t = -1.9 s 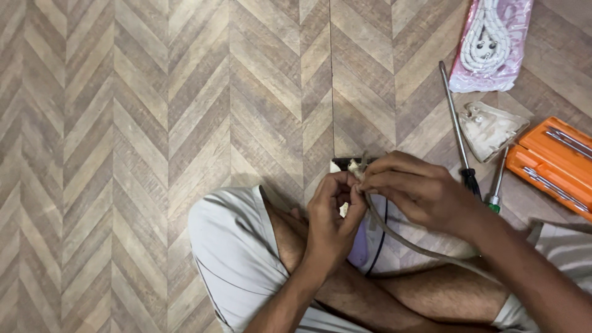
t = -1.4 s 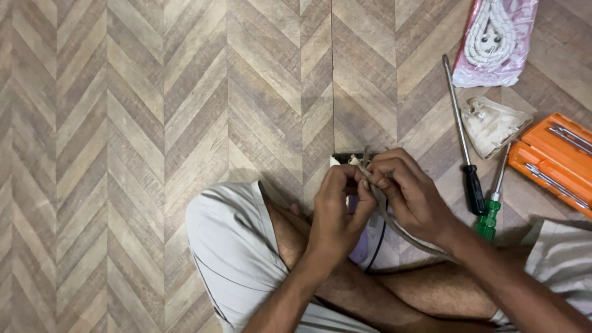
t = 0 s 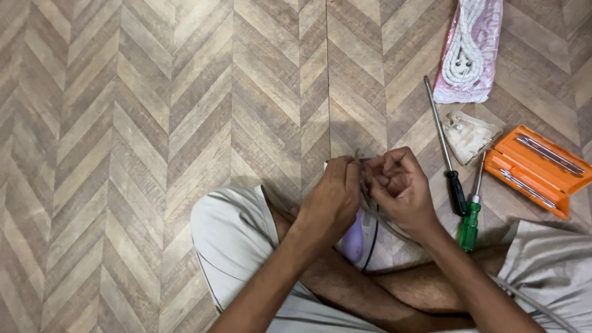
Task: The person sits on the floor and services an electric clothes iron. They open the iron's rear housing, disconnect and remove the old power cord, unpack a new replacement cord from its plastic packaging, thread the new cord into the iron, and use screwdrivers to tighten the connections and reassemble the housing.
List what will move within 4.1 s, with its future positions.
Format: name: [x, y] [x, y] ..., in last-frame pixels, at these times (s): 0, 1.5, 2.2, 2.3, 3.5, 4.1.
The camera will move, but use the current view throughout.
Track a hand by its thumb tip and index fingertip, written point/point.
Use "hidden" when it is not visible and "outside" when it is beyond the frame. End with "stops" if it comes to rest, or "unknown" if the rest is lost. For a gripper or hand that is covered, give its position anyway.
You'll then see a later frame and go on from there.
white and purple clothes iron: [355, 222] [355, 222] [355, 222] [355, 222] [350, 200] [344, 201]
old grey power cord: [398, 233] [386, 235] [429, 259] [432, 259] [433, 291] [429, 292]
left hand: [351, 186]/[357, 164] [348, 180]/[348, 172] [352, 189]/[357, 173] [351, 187]/[356, 170] [315, 178]/[306, 170] [298, 177]/[306, 168]
right hand: [372, 184]/[387, 169] [362, 189]/[363, 181] [408, 147]/[410, 139] [406, 160]/[406, 151] [307, 214]/[304, 195] [290, 214]/[300, 203]

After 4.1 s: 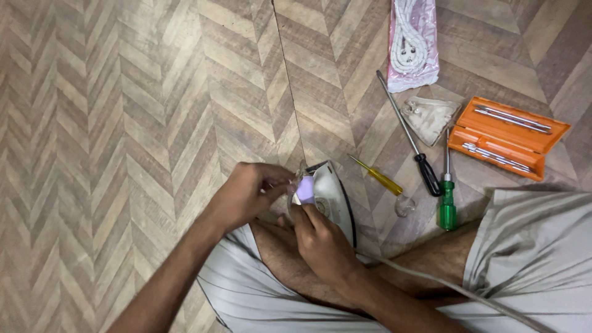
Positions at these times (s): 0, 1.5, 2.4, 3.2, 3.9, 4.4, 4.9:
white and purple clothes iron: [324, 203] [318, 210] [353, 209] [353, 209] [334, 196] [331, 175] [344, 211]
old grey power cord: [430, 278] [443, 268] [380, 119] [485, 185] [480, 214] [498, 247] [491, 239]
white ribbed cord sleeve: hidden [296, 179] [361, 143] [361, 143] [338, 137] [333, 194] [398, 253]
left hand: [285, 189]/[293, 179] [286, 186]/[290, 164] [355, 159]/[355, 152] [352, 154]/[355, 151] [326, 161]/[330, 176] [298, 196]/[325, 189] [361, 248]/[364, 226]
right hand: [286, 224]/[294, 212] [317, 203]/[310, 196] [387, 118]/[388, 115] [420, 196]/[409, 184] [418, 251]/[416, 239] [415, 253]/[414, 244] [445, 283]/[460, 276]

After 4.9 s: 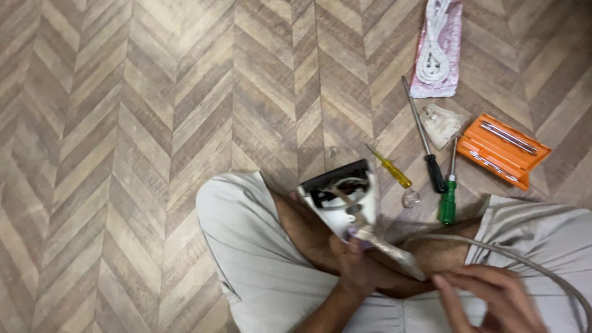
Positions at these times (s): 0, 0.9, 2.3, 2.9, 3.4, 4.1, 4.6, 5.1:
white and purple clothes iron: [342, 202] [387, 211] [368, 205] [355, 199] [354, 211] [371, 212] [387, 195] [387, 200]
old grey power cord: [472, 241] [491, 249] [484, 253] [486, 260] [487, 258] [493, 261] [547, 280] [542, 277]
white ribbed cord sleeve: [387, 248] [430, 264] [386, 273] [376, 264] [384, 261] [399, 285] [428, 262] [421, 272]
left hand: [353, 239]/[356, 221] [413, 264]/[423, 244] [375, 238]/[389, 243] [365, 234]/[376, 231] [391, 255]/[396, 244] [407, 257]/[403, 252] [437, 237]/[433, 228] [433, 249]/[425, 238]
right hand: [433, 274]/[452, 266] [439, 274]/[441, 262] [407, 284]/[401, 277] [393, 283]/[389, 270] [386, 285]/[397, 265] [438, 274]/[444, 258] [411, 192]/[420, 176] [403, 202]/[406, 194]

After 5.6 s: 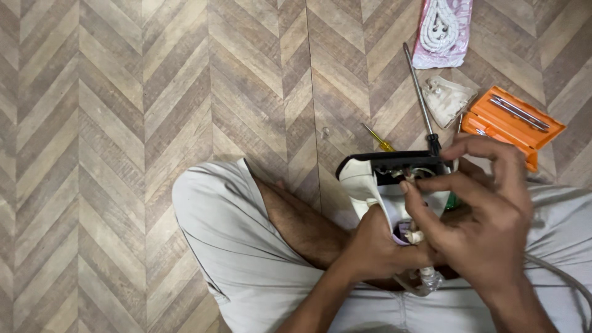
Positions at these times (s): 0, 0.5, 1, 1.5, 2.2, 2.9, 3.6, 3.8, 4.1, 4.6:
white and purple clothes iron: [388, 188] [386, 186] [388, 185] [336, 169] [315, 175] [338, 188] [376, 196] [383, 193] [392, 189] [346, 171]
old grey power cord: [541, 264] [551, 270] [552, 269] [521, 260] [464, 248] [425, 242] [506, 254] [511, 255] [520, 259] [543, 269]
white ribbed cord sleeve: [426, 268] [431, 269] [426, 262] [337, 237] [313, 248] [334, 266] [396, 276] [407, 277] [425, 271] [358, 243]
left hand: [439, 256]/[430, 233] [449, 254]/[425, 235] [434, 239]/[429, 229] [341, 197]/[348, 194] [314, 213]/[328, 211] [344, 235]/[347, 227] [408, 256]/[408, 238] [420, 255]/[416, 243] [439, 249]/[426, 245] [351, 204]/[367, 199]
right hand: [411, 191]/[424, 174] [421, 180]/[427, 163] [425, 182]/[442, 150] [429, 192]/[443, 173] outside [472, 220]/[473, 213] [390, 182]/[403, 175] [408, 175]/[410, 174] [429, 165]/[420, 171] [467, 212]/[444, 179]

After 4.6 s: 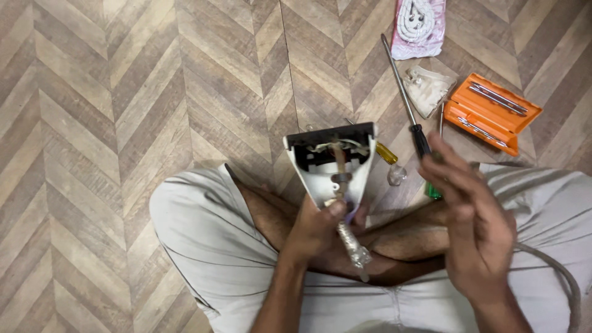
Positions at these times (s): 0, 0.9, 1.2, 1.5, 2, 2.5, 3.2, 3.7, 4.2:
white and purple clothes iron: [333, 168] [350, 177] [363, 169] [369, 162] [383, 165] [379, 151] [274, 117] [276, 90] [217, 72]
old grey power cord: [532, 252] [486, 238] [441, 272] [443, 266] [446, 269] [423, 274] [377, 189] [357, 161] [292, 140]
white ribbed cord sleeve: [351, 240] [377, 233] [419, 198] [441, 176] [464, 180] [442, 205] [434, 276] [397, 220] [318, 164]
left hand: [340, 202]/[356, 195] [379, 248]/[372, 215] [404, 233]/[393, 211] [411, 210]/[406, 199] [427, 185]/[430, 212] [412, 178]/[414, 198] [296, 130]/[302, 145] [306, 95]/[301, 118] [262, 98]/[242, 95]
right hand: [457, 202]/[432, 169] [403, 264]/[417, 246] [465, 204]/[476, 183] [477, 175]/[463, 163] [482, 176]/[464, 169] [438, 218]/[444, 190] [426, 273]/[441, 265] [399, 244]/[401, 225] [319, 171]/[315, 169]

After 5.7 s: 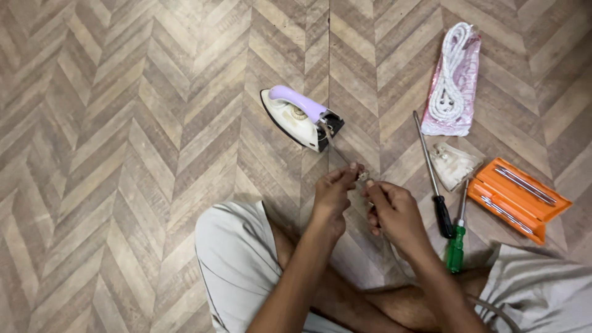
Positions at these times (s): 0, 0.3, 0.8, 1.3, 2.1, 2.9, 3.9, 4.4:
old grey power cord: [393, 254] [363, 182] [380, 235] [345, 230] [350, 191] [334, 219] [334, 223] [328, 221]
white ribbed cord sleeve: [364, 178] [374, 197] outside [408, 249] [484, 219] [474, 300] [470, 318] [467, 298]
left hand: [353, 165]/[362, 169] [346, 160]/[353, 162] [304, 139]/[312, 141] [397, 284]/[382, 277] [304, 192]/[308, 181] [466, 319]/[461, 291] [449, 324]/[443, 293] outside/[451, 283]
right hand: [370, 185]/[364, 201] [378, 205]/[373, 223] [474, 332]/[473, 329] [415, 265]/[414, 260] [479, 240]/[474, 211] [488, 275]/[462, 254] [507, 328]/[484, 295] outside/[471, 317]

